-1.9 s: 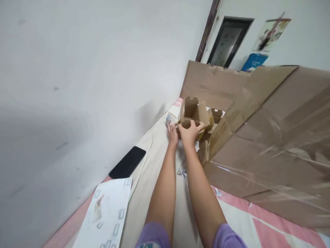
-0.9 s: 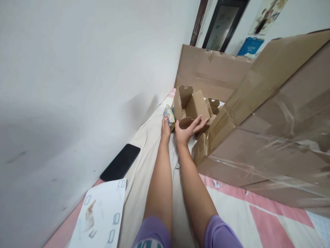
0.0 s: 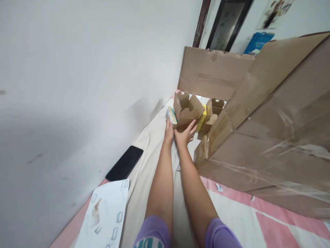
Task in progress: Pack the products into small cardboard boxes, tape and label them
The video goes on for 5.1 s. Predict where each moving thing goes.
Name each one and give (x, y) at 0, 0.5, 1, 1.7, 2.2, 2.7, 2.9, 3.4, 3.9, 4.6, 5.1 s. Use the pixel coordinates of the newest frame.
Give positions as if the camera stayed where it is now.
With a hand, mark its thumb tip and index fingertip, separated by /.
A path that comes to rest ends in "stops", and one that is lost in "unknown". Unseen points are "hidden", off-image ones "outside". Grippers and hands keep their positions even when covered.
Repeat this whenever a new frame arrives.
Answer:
small brown cardboard box: (188, 112) (186, 116) (162, 100) outside outside outside outside outside outside hidden hidden
yellow and white product packet: (171, 116) (171, 118) (154, 130) outside outside hidden outside outside (268, 236) stops
left hand: (171, 120)/(169, 116) (165, 119)/(167, 117) (145, 124)/(147, 115) unknown
right hand: (176, 129)/(195, 120) (191, 126)/(191, 125) (181, 116)/(181, 108) outside outside outside outside outside outside unknown

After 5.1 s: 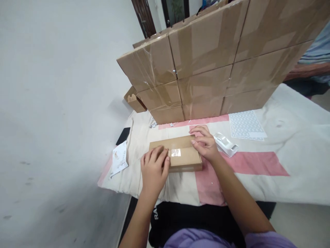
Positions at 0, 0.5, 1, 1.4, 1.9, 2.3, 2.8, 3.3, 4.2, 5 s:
small brown cardboard box: (176, 154) (173, 148) (176, 129) (175, 127) (172, 129) stops
left hand: (167, 158)/(168, 150) (178, 162)/(176, 144) (181, 137)/(178, 124) (180, 136)/(178, 121) (230, 149)/(236, 142) (231, 151)/(234, 139) (231, 155)/(227, 132) (234, 158)/(225, 134) (229, 155)/(218, 130) (230, 153)/(217, 131)
right hand: (191, 141)/(193, 147) (224, 128)/(223, 134) (233, 131)/(231, 145) (231, 135)/(232, 145) (230, 136)/(227, 140) (231, 132)/(226, 135) (232, 141)/(236, 144) (229, 144)/(233, 148) (230, 144)/(240, 150) (232, 144)/(240, 150)

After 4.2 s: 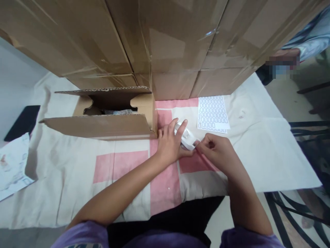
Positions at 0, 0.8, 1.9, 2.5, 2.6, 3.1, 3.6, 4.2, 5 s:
white tape dispenser: (186, 136) (185, 139) (184, 137) (184, 137) (183, 137) (184, 136) (184, 136) (192, 141) (211, 140)
strip of clear tape: hidden hidden hidden hidden hidden hidden hidden (208, 142) (228, 141)
left hand: (192, 150)/(184, 121) (193, 148)/(184, 122) (191, 145)/(186, 123) (191, 144)/(186, 124) (191, 144)/(186, 124) (194, 145)/(187, 124) (193, 146)/(188, 124) (199, 138)/(211, 129) (229, 151)/(234, 155)
right hand: (195, 141)/(205, 151) (198, 142)/(206, 151) (201, 145)/(202, 152) (195, 144)/(201, 154) (196, 145)/(201, 153) (202, 151)/(207, 149) (202, 153)/(209, 152) (214, 146)/(212, 151) (218, 138)/(220, 141)

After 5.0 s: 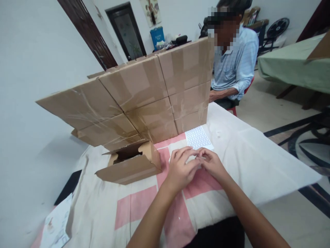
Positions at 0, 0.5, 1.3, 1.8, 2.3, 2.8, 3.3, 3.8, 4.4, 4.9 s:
small brown cardboard box: (131, 164) (134, 164) (138, 171) (136, 184) (136, 184) (135, 185) (134, 185) (133, 188) stops
white tape dispenser: (192, 161) (179, 167) stops
strip of clear tape: (199, 157) hidden hidden (135, 160) (134, 162) (137, 163) (140, 164) (137, 164) (143, 165) (142, 164)
left hand: (197, 163)/(200, 165) (112, 161)/(111, 151) (127, 175)/(130, 161) (133, 161)/(139, 157) (134, 162)/(136, 161) (142, 166)/(137, 167) (143, 169)/(137, 164) (138, 167)/(135, 161) (144, 171)/(141, 165) (139, 167)/(139, 164)
right hand: (195, 158)/(199, 160) (159, 170)/(161, 150) (143, 171)/(145, 156) (148, 178)/(144, 162) (148, 178)/(142, 167) (147, 179)/(144, 165) stops

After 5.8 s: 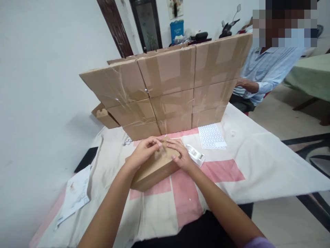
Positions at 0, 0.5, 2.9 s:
strip of clear tape: (162, 143) (162, 146) (158, 157)
left hand: (162, 143)/(159, 149) (164, 149)/(163, 150) (233, 236)/(219, 230)
right hand: (170, 157)/(165, 146) (169, 157)/(165, 147) (192, 134)/(189, 131)

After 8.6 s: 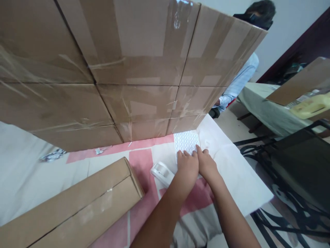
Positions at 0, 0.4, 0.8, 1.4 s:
sheet of blue-bordered labels: (187, 143) (189, 147) (208, 205) hidden
right hand: (195, 155)/(198, 146) (197, 157)/(200, 146) (211, 146)/(210, 143) (220, 141)/(204, 140)

